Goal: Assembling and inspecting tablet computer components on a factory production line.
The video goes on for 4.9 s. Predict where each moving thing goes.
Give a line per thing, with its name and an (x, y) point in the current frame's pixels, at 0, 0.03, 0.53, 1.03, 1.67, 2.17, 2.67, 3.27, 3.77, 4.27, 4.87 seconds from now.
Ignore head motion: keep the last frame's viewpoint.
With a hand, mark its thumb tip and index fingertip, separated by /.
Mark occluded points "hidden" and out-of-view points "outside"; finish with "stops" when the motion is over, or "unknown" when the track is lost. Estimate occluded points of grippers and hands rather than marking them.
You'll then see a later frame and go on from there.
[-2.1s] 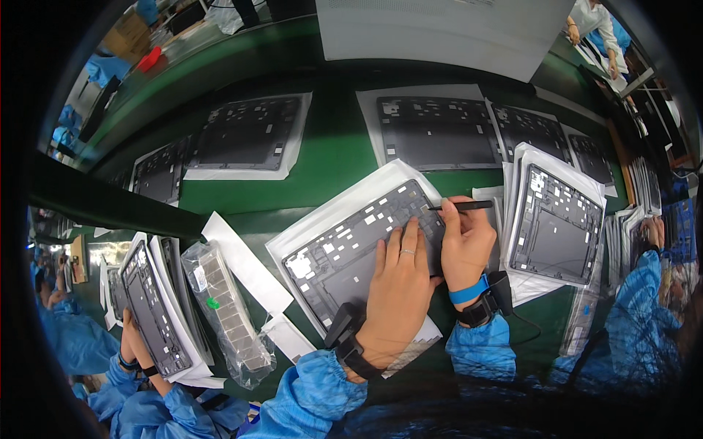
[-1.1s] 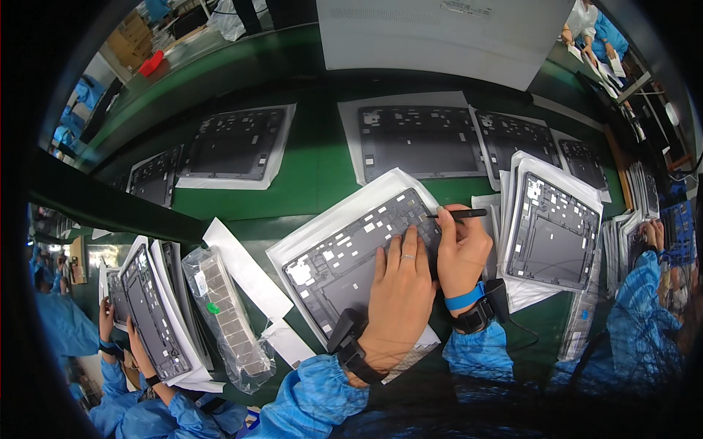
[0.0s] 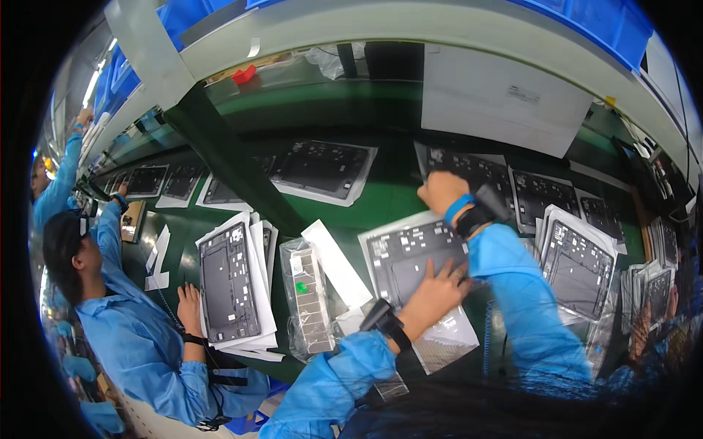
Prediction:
black tweezers: hidden hidden (496, 205) (533, 242) (514, 303) (435, 321) (460, 302) (459, 323) (464, 322) (452, 238) (444, 240)
dark tablet housing on white sleeve: (417, 261) (419, 255) (425, 187) (419, 202) (415, 195) (407, 181) stops
dark tablet housing on white sleeve: (467, 176) (469, 171) (463, 165) (483, 197) (472, 237) (458, 263) (436, 276) stops
left hand: (459, 294)/(465, 279) (457, 290)/(466, 274) (442, 221)/(454, 212) (386, 200)/(369, 199) (357, 186)/(342, 185) (353, 160)/(363, 176) (395, 268)/(386, 247) (432, 358)/(415, 312) (430, 359)/(415, 314) (441, 310)/(418, 267) (437, 312)/(415, 263)
right hand: (427, 189)/(435, 187) (429, 183)/(438, 180) (492, 218)/(500, 210) (521, 253)/(527, 243) (503, 316)/(512, 298) (431, 336)/(445, 323) (448, 316)/(445, 313) (453, 323)/(454, 318) (458, 320)/(460, 318) (438, 235)/(441, 238) (434, 238)/(437, 240)

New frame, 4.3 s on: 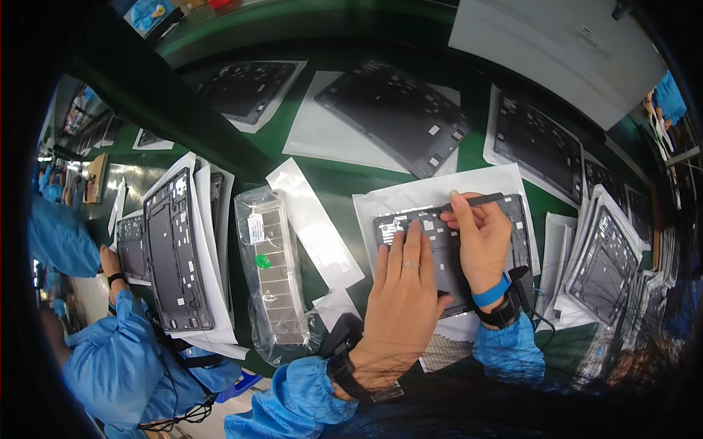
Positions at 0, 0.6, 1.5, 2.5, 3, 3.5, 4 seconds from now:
black tweezers: (472, 202) (462, 204) (440, 250) (424, 299) (550, 230) (547, 231) (543, 231)
left hand: (449, 300)/(424, 240) (441, 297)/(418, 232) (373, 363)/(352, 302) (372, 379)/(355, 312) (504, 300)/(509, 243) (501, 296)/(505, 240) (501, 293)/(503, 240)
right hand: (455, 196)/(456, 198) (448, 199)/(450, 201) (429, 250)/(431, 235) (411, 312)/(414, 300) (540, 223)/(542, 223) (536, 223)/(538, 225) (533, 224)/(536, 226)

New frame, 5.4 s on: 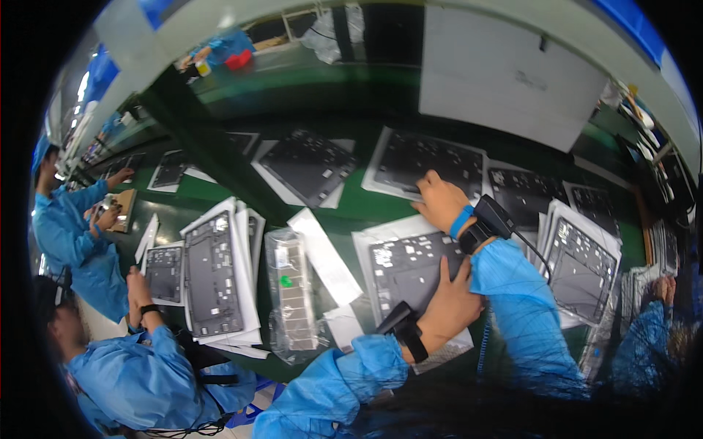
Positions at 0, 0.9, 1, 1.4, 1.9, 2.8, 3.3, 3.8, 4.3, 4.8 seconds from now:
black tweezers: (411, 195) (411, 165) (419, 160) (429, 148) (426, 146) (469, 260) (487, 331) (473, 329) (482, 320) (450, 244)
dark tablet housing on white sleeve: (417, 272) (396, 226) (398, 212) (397, 197) (396, 198) (365, 169) stops
dark tablet housing on white sleeve: (431, 167) (396, 140) (399, 139) (407, 127) (396, 127) (436, 207) (426, 280) (427, 280) (427, 280) (420, 270)
left hand: (478, 305)/(483, 280) (427, 274)/(441, 260) (424, 259)/(437, 246) (417, 246)/(430, 233) (344, 199)/(325, 202) (339, 158)/(370, 163) (383, 276)/(360, 236) (426, 357)/(435, 310) (424, 358)/(434, 313) (427, 313)/(416, 271)
right hand: (416, 199)/(421, 192) (428, 152)/(429, 151) (433, 152)/(432, 147) (444, 142)/(441, 134) (437, 143)/(435, 128) (494, 243)/(476, 219) (460, 333)/(449, 329) (453, 334)/(458, 328) (459, 319)/(463, 317) (428, 238)/(435, 243)

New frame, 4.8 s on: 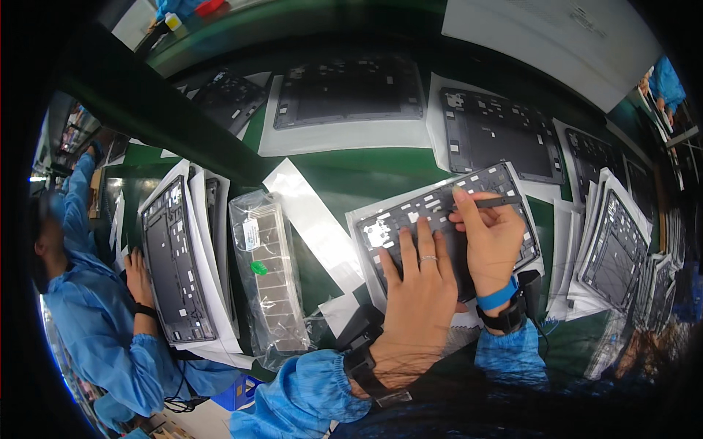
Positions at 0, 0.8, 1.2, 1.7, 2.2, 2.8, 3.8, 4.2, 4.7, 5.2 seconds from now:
black tweezers: (488, 203) (469, 209) (470, 210) (463, 209) (383, 325) (374, 321) (550, 226) (549, 225) (547, 225) (402, 161)
dark tablet housing on white sleeve: (445, 236) (454, 249) (454, 249) (454, 249) (454, 249) (454, 249) (441, 242) (439, 239) (439, 239) (427, 252)
dark tablet housing on white sleeve: (501, 134) (501, 134) (501, 134) (501, 134) (501, 134) (501, 134) (501, 134) (501, 134) (501, 134) (392, 119)
left hand: (452, 291)/(440, 237) (448, 300)/(429, 242) (452, 303)/(430, 242) (443, 306)/(427, 233) (371, 374)/(353, 306) (377, 373)/(358, 298) (501, 301)/(503, 231) (500, 296)/(504, 230) (499, 285)/(519, 220) (498, 286)/(506, 243)
right hand: (460, 194)/(466, 200) (441, 202)/(452, 206) (440, 204)/(450, 208) (439, 201)/(449, 204) (368, 350)/(372, 329) (370, 345)/(383, 330) (535, 213)/(534, 215) (533, 211)/(533, 215) (537, 211)/(537, 214) (416, 161)/(416, 136)

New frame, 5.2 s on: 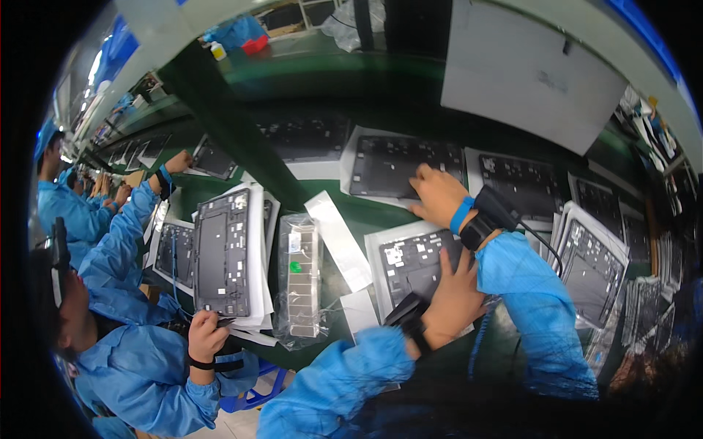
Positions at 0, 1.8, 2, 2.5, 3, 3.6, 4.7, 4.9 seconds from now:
black tweezers: (409, 201) (475, 321) (488, 315) (481, 319) (485, 318) (485, 320) (467, 220) (467, 219)
dark tablet housing on white sleeve: (423, 269) (341, 151) stops
dark tablet housing on white sleeve: (406, 168) (462, 261) (459, 263) (455, 264) stops
left hand: (481, 302)/(488, 266) (428, 340)/(444, 301) (442, 344)/(454, 294) (438, 351)/(454, 296) (438, 356)/(453, 304) (439, 354)/(455, 302) (445, 283)/(432, 241) (445, 284)/(431, 243)
right hand: (419, 202)/(420, 183) (477, 325)/(475, 310) (476, 317)/(470, 309) (468, 318)/(466, 320) (473, 318)/(470, 319) (471, 319)/(469, 320) (453, 210)/(452, 218) (453, 210)/(453, 218)

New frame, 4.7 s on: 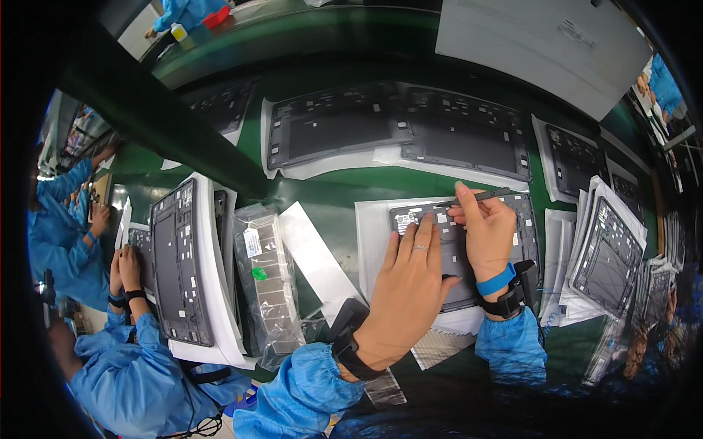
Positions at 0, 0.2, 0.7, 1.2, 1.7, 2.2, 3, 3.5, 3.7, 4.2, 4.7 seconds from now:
black tweezers: (477, 198) (477, 197) (476, 197) (476, 197) (504, 203) (389, 323) (554, 244) (551, 244) (546, 244) stops
dark tablet housing on white sleeve: (461, 252) (462, 250) (462, 250) (462, 250) (462, 250) (462, 250) (462, 250) (451, 254) stops
left hand: (453, 278)/(435, 228) (452, 279)/(433, 229) (457, 270)/(441, 216) (449, 275)/(437, 222) (442, 263)/(428, 217) (378, 376)/(365, 305) (491, 342)/(497, 285) (500, 312)/(500, 262) (498, 300)/(503, 251) (499, 296)/(504, 249) (506, 282)/(511, 244)
right hand: (459, 186)/(457, 194) (459, 186)/(458, 195) (460, 187)/(456, 195) (460, 189)/(456, 195) (492, 190)/(481, 190) (379, 341)/(384, 327) (544, 233)/(539, 233) (540, 232)/(535, 232) (536, 232)/(533, 234) stops

